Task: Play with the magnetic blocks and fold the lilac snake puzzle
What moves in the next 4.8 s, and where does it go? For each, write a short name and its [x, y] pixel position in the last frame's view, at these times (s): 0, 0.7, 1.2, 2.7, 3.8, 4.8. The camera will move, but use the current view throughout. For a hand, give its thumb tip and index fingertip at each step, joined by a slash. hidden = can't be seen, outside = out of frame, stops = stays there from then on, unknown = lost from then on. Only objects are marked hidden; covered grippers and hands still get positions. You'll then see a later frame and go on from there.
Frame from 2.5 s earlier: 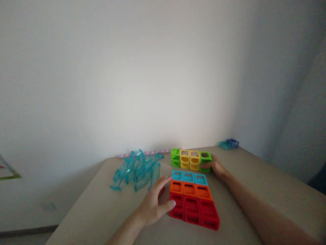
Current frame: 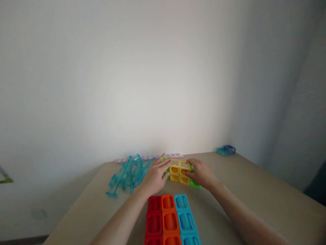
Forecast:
yellow and green magnetic cube pair: [187, 167] [190, 161] [188, 173] [183, 201] [182, 199] [180, 202]
red, orange and blue magnetic cube block: [171, 221] [171, 221] [171, 221] [171, 221] [171, 221] [148, 233]
orange magnetic cube: [170, 221] [170, 221] [170, 221] [170, 221] [170, 221] [149, 227]
left hand: [168, 173]/[175, 163] [173, 168]/[178, 165] [173, 175]/[179, 163] [148, 203]/[173, 199] [150, 203]/[172, 193] [153, 207]/[171, 202]
right hand: [186, 171]/[186, 164] [190, 163]/[187, 158] [190, 176]/[187, 169] [189, 195]/[173, 185] [185, 190]/[177, 191] outside

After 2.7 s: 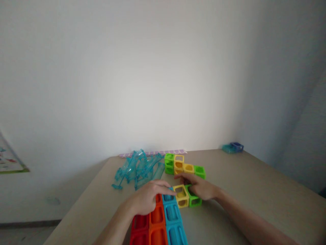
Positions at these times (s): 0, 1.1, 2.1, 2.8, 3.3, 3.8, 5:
red, orange and blue magnetic cube block: [157, 218] [157, 218] [152, 224] [145, 233] [150, 236] [185, 229] [187, 226]
orange magnetic cube: [157, 216] [157, 216] [152, 219] [152, 221] [152, 222] [185, 212] [183, 217]
left hand: [152, 197]/[177, 194] [154, 197]/[176, 188] [157, 200]/[174, 197] [160, 200]/[177, 196] [156, 201]/[178, 198] [151, 199]/[178, 197] [167, 213]/[179, 195]
right hand: [193, 191]/[177, 180] [189, 185]/[181, 186] outside/[144, 238] outside/[135, 237] outside outside/[173, 241] [187, 175]/[182, 167]

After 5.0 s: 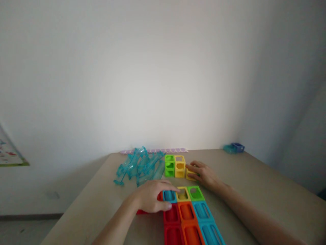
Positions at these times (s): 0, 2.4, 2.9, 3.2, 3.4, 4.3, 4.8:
yellow and green magnetic cube pair: [192, 174] [152, 219] stops
yellow and green magnetic cube pair: [175, 161] [175, 161] [175, 161] [175, 161] [175, 161] [181, 156] [182, 173]
yellow and green magnetic cube pair: [175, 173] [175, 173] [175, 173] [175, 173] [175, 173] [176, 167] [165, 177]
red, orange and blue magnetic cube block: [190, 223] hidden hidden hidden hidden [162, 240] [162, 240]
left hand: [170, 210]/[181, 193] [179, 221]/[181, 198] [179, 220]/[181, 197] [181, 218]/[183, 197] [182, 218]/[184, 197] [180, 209]/[183, 192] [172, 187]/[167, 169]

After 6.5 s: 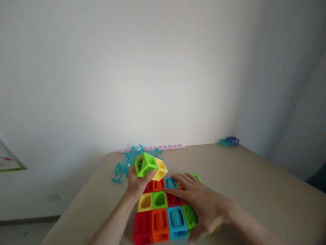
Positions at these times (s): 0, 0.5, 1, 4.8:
yellow and green magnetic cube pair: [199, 219] [190, 216] stops
yellow and green magnetic cube pair: [152, 167] [197, 220] [189, 222] [189, 222]
left hand: [154, 171]/[150, 164] [204, 235]/[194, 222] [160, 173]/[162, 180] unknown
right hand: outside/[166, 190] [188, 176]/[183, 171] [189, 167]/[186, 170] [178, 179]/[174, 176]

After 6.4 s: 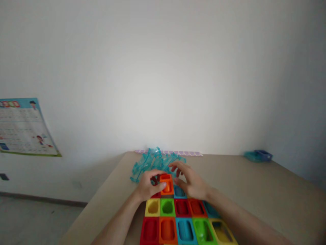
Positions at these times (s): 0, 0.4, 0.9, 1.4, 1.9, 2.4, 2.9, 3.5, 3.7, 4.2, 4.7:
yellow and green magnetic cube pair: [201, 191] [200, 193] [190, 197] [192, 198] hidden hidden hidden hidden hidden hidden hidden
orange magnetic cube: [166, 184] [167, 181] [169, 185] [175, 197] [173, 196] [164, 190] [166, 191] [163, 181] [161, 178] [157, 178] [155, 179]
orange magnetic cube: [197, 208] [197, 208] [197, 208] [197, 208] [197, 208] [189, 210] [183, 194] [175, 174] [174, 174] [172, 177] [169, 180]
left hand: [166, 183]/[167, 175] [163, 176]/[166, 170] [168, 183]/[171, 174] [173, 199]/[174, 187] [171, 198]/[171, 188] [164, 192]/[163, 183] [165, 194]/[165, 185] [163, 183]/[162, 164] [164, 183]/[162, 163] [168, 189]/[165, 170] [162, 184]/[162, 171]
right hand: [177, 182]/[171, 172] [193, 193]/[192, 193] [176, 188]/[179, 193] [187, 193]/[186, 193] [200, 198]/[196, 196] [192, 223]/[194, 215] [185, 207]/[190, 194] [172, 177]/[171, 176] [172, 180]/[173, 172] [169, 185]/[169, 172] [163, 239]/[162, 235]

